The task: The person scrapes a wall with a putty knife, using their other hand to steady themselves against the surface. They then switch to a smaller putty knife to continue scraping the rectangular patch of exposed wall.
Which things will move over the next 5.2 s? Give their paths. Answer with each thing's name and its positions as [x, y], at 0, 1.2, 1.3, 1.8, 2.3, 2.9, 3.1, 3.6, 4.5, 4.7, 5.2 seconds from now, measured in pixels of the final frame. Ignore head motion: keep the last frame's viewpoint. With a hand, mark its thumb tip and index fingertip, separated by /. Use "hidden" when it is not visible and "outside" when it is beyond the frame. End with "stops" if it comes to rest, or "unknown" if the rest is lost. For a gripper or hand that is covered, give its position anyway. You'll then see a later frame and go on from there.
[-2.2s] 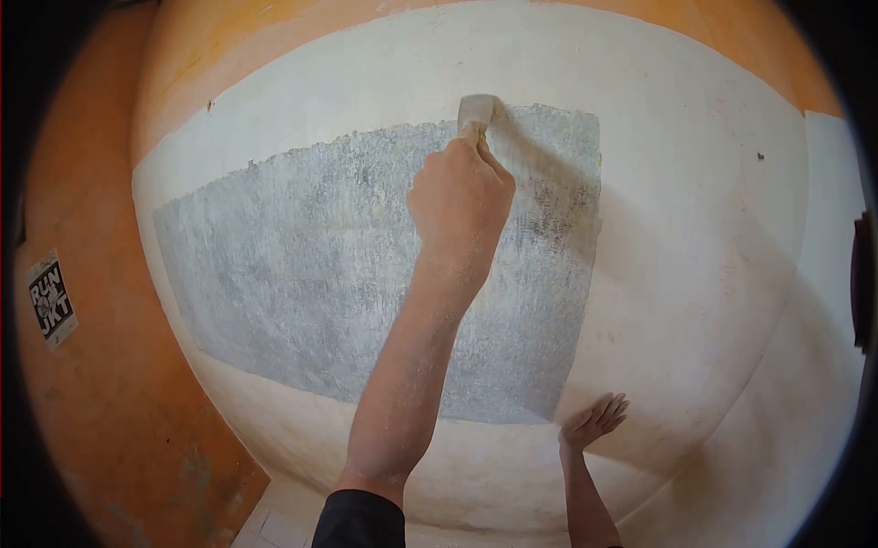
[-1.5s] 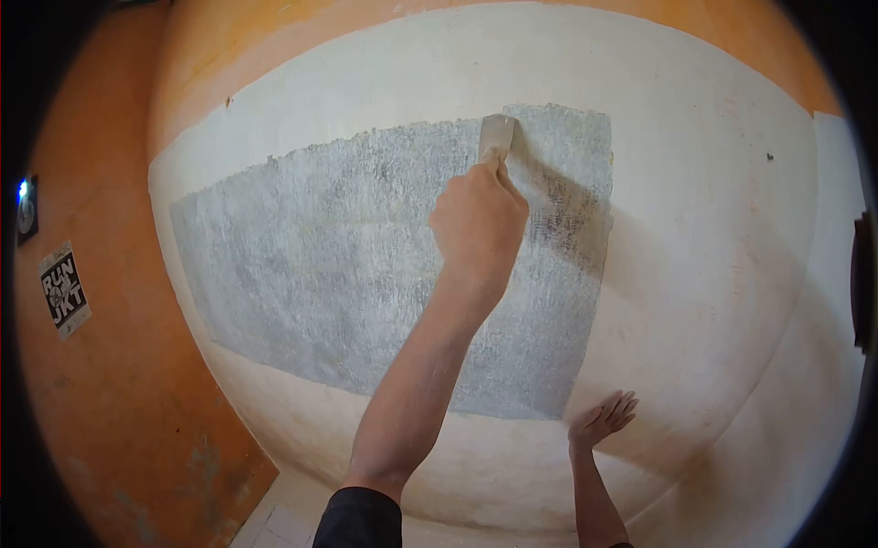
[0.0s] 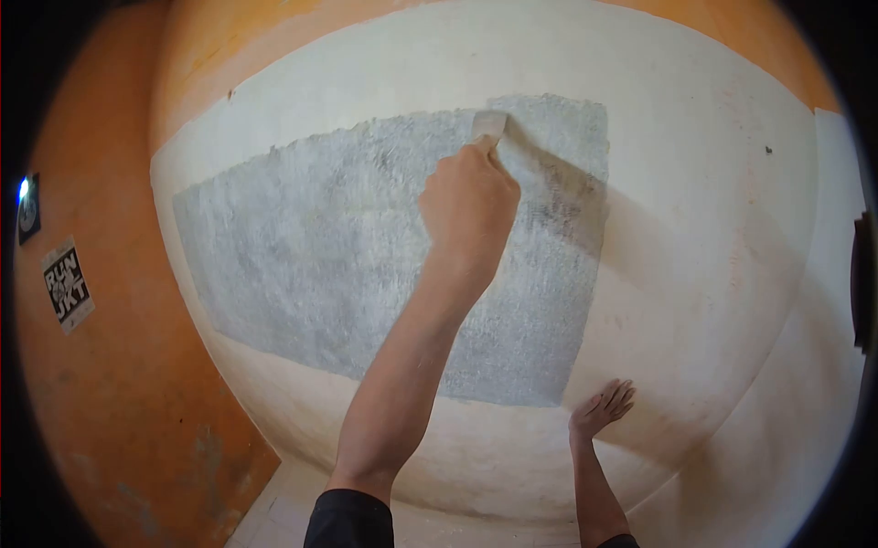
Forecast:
putty knife with green handle: [486, 142] [487, 136] [487, 142] [473, 174] [472, 145] [478, 143] [476, 145] [469, 146] [479, 133] [475, 137] [470, 131]
left hand: [488, 153]/[484, 148] [495, 156]/[487, 144] [496, 158]/[489, 146] [479, 194]/[470, 183] [477, 164]/[471, 158] [484, 153]/[479, 154] [477, 160]/[473, 156] [474, 151]/[468, 149] [489, 150]/[483, 150] [482, 147]/[477, 146] [479, 148]/[478, 147]

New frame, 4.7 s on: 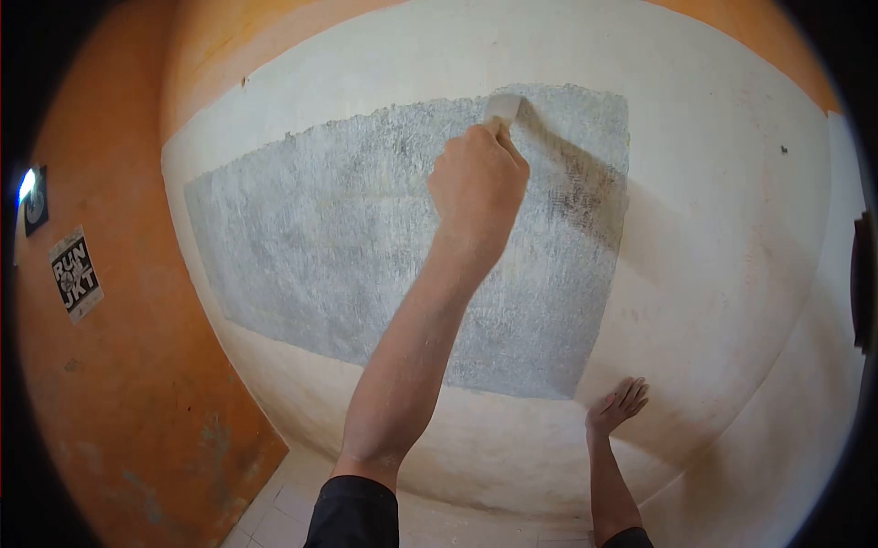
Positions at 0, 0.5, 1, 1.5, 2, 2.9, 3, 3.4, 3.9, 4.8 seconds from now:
putty knife with green handle: [498, 125] [493, 118] [497, 118] [496, 122] [498, 123] [488, 178] [482, 199] [460, 167] [464, 143] [471, 99]
left hand: [505, 134]/[499, 133] [502, 136]/[500, 135] [504, 130]/[498, 126] [496, 133]/[493, 129] [504, 138]/[500, 134] [493, 208]/[485, 183] [485, 228]/[478, 198] [460, 185]/[458, 161] [463, 154]/[461, 145] [479, 111]/[472, 103]

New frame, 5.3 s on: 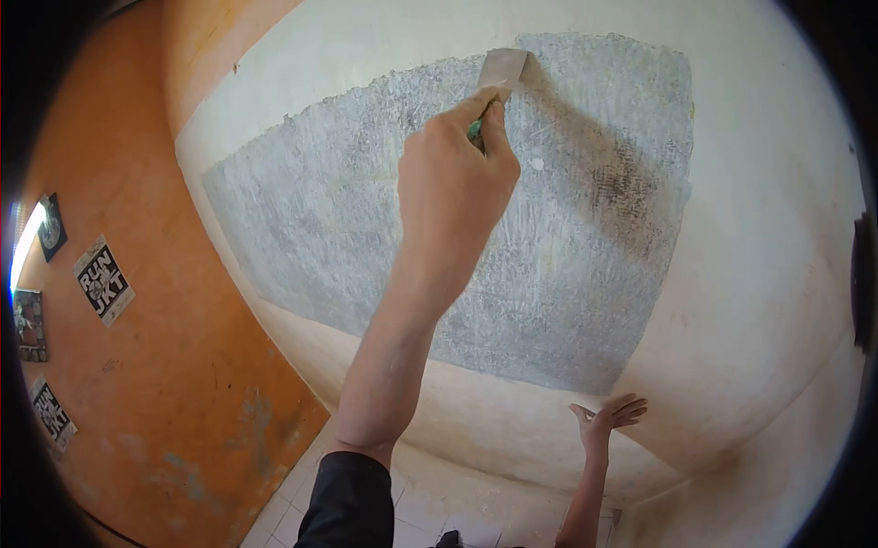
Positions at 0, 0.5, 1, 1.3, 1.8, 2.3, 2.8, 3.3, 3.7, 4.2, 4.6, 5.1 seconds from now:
putty knife with green handle: [491, 97] [503, 108] [494, 95] [493, 93] [492, 103] [496, 63] [510, 83] [512, 94] [506, 83] [497, 93] [494, 51] [517, 105]
left hand: [492, 109]/[490, 101] [500, 118]/[503, 113] [499, 123]/[499, 117] [501, 124]/[498, 115] [489, 111]/[490, 107] [509, 82]/[505, 75] [519, 103]/[511, 93] [524, 115]/[519, 105] [513, 106]/[507, 92] [509, 120]/[499, 100] [505, 72]/[494, 63] [528, 131]/[513, 112]

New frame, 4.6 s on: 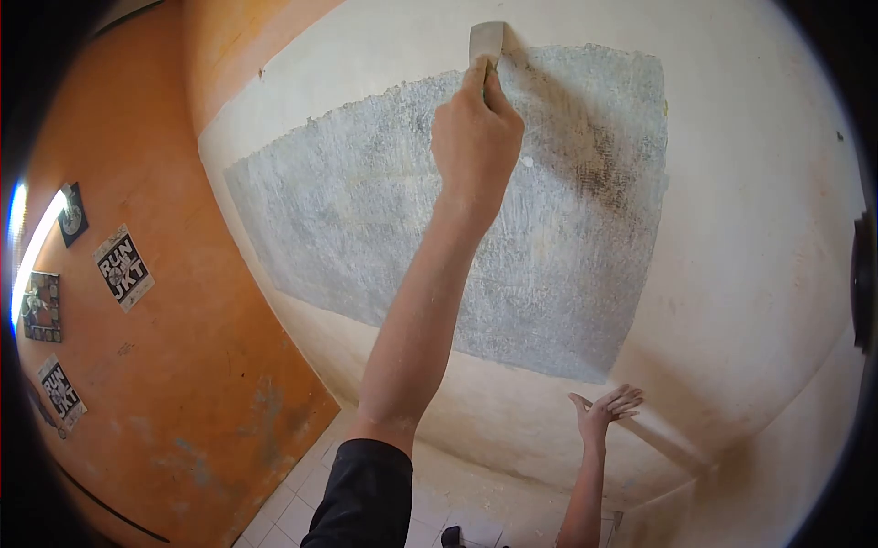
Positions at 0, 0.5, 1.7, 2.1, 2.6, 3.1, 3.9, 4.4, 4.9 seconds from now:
putty knife with green handle: [484, 66] [505, 111] [491, 185] [470, 106] [606, 109] [647, 116] [652, 99] [659, 101] [659, 99]
left hand: [493, 84]/[486, 76] [513, 132]/[502, 117] [498, 220]/[488, 184] [476, 129]/[468, 114] [615, 143]/[603, 115] [654, 142]/[638, 116] [662, 132]/[645, 105] [670, 136]/[651, 107] [669, 134]/[650, 101]

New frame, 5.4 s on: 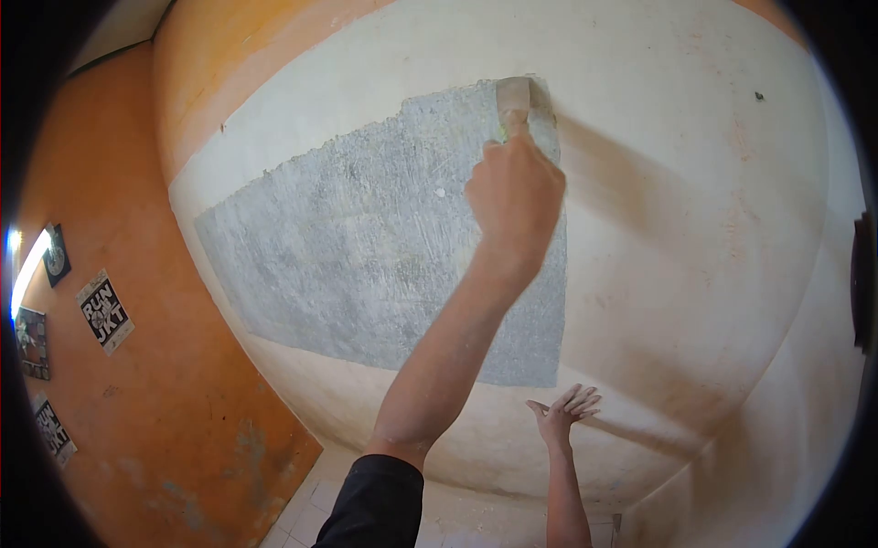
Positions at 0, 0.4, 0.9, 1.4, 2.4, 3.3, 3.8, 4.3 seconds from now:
putty knife with green handle: [514, 119] [530, 128] [522, 110] [484, 111] [475, 263] [419, 260] [414, 169] [393, 154]
left hand: [526, 145]/[513, 125] [549, 169]/[526, 134] [538, 155]/[511, 112] [499, 137]/[482, 117] [483, 299]/[466, 261] [371, 305]/[384, 294] [330, 322]/[317, 308] [335, 326]/[321, 312]

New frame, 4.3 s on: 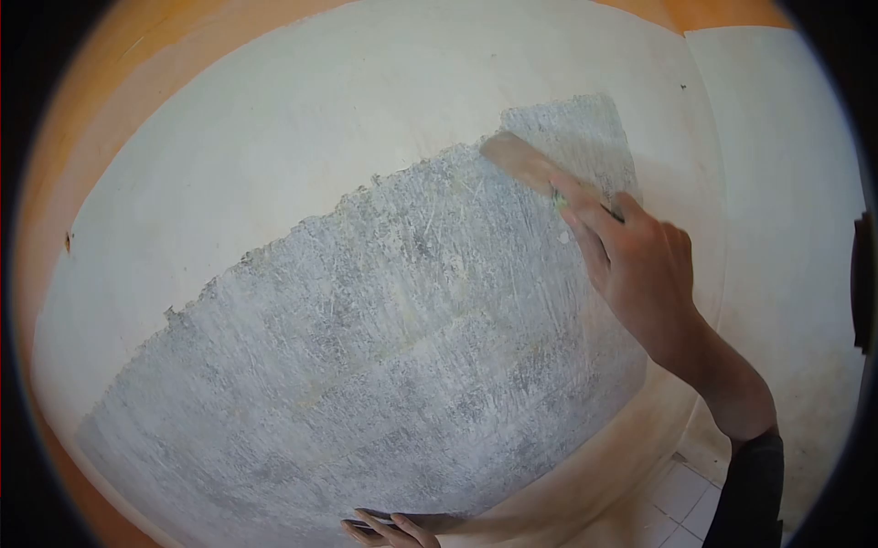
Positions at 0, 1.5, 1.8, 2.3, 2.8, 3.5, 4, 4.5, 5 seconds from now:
putty knife with green handle: [551, 184] [549, 170] [547, 164] [550, 177] [544, 187] [543, 163] [555, 190] [550, 226] [554, 236]
left hand: [395, 515]/[354, 512] [430, 431]/[421, 387] [437, 406]/[441, 364] stops
right hand: [573, 229]/[564, 187] [568, 220]/[558, 173] [575, 223]/[559, 165] [569, 229]/[562, 180] [569, 235]/[556, 176] [555, 214]/[546, 159] [558, 227]/[555, 183] [557, 269]/[551, 220] [569, 264]/[550, 236]

